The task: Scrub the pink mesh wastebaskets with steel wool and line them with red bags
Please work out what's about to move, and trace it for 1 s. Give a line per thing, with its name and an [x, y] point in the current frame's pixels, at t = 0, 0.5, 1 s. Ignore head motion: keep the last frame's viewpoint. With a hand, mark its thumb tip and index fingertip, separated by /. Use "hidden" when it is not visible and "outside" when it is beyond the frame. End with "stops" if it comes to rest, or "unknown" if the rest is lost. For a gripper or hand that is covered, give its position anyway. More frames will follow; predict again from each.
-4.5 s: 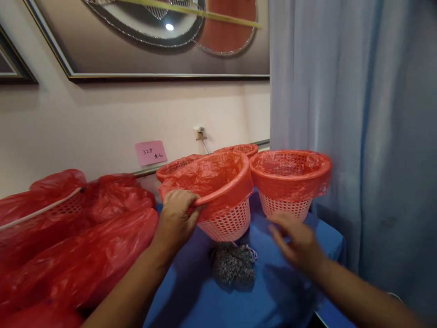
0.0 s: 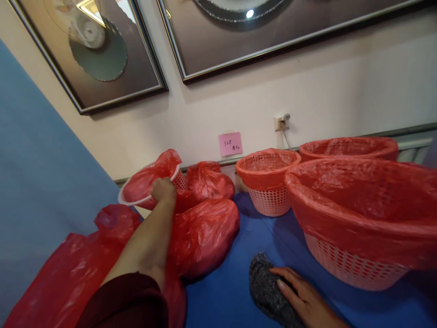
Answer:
pale pink mesh wastebasket: [152, 190] [140, 181] [136, 150]
filled red plastic bag: [150, 176] [135, 173] [126, 137]
left hand: [170, 183]/[169, 183] [159, 177]/[162, 178] [154, 155]/[154, 153]

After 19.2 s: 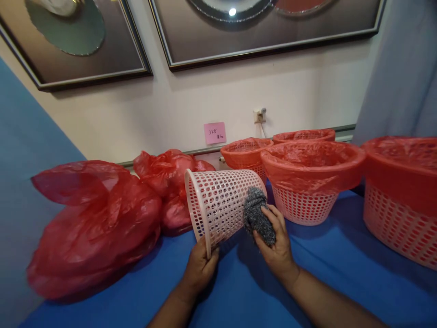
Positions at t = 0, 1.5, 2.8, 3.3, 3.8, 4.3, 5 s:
gray steel wool scrubber: [258, 216] [241, 213] [265, 198] [239, 223] [232, 241] [242, 220] [245, 214]
right hand: [257, 232]/[262, 210] [247, 235]/[240, 214] [264, 206]/[264, 189] [247, 243]/[237, 221] [241, 276]/[227, 254] [249, 242]/[243, 216] [252, 234]/[247, 211]

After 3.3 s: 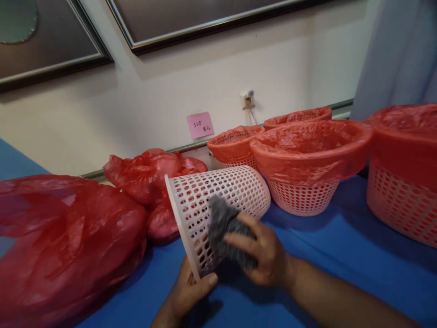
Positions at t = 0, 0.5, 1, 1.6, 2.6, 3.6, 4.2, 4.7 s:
gray steel wool scrubber: [229, 232] [221, 258] [232, 229] [236, 220] [220, 251] [255, 203] [253, 202] [257, 198]
left hand: [214, 273]/[217, 235] [229, 274]/[230, 248] [238, 274]/[246, 244] [231, 273]/[232, 237] [206, 286]/[215, 234] [226, 270]/[229, 234] [229, 269]/[240, 236] [220, 258]/[224, 228]
right hand: [240, 255]/[226, 232] [236, 299]/[212, 282] [242, 253]/[231, 226] [246, 242]/[236, 218] [236, 283]/[218, 260] [254, 210]/[255, 190] [253, 215]/[252, 191] [257, 212]/[257, 191]

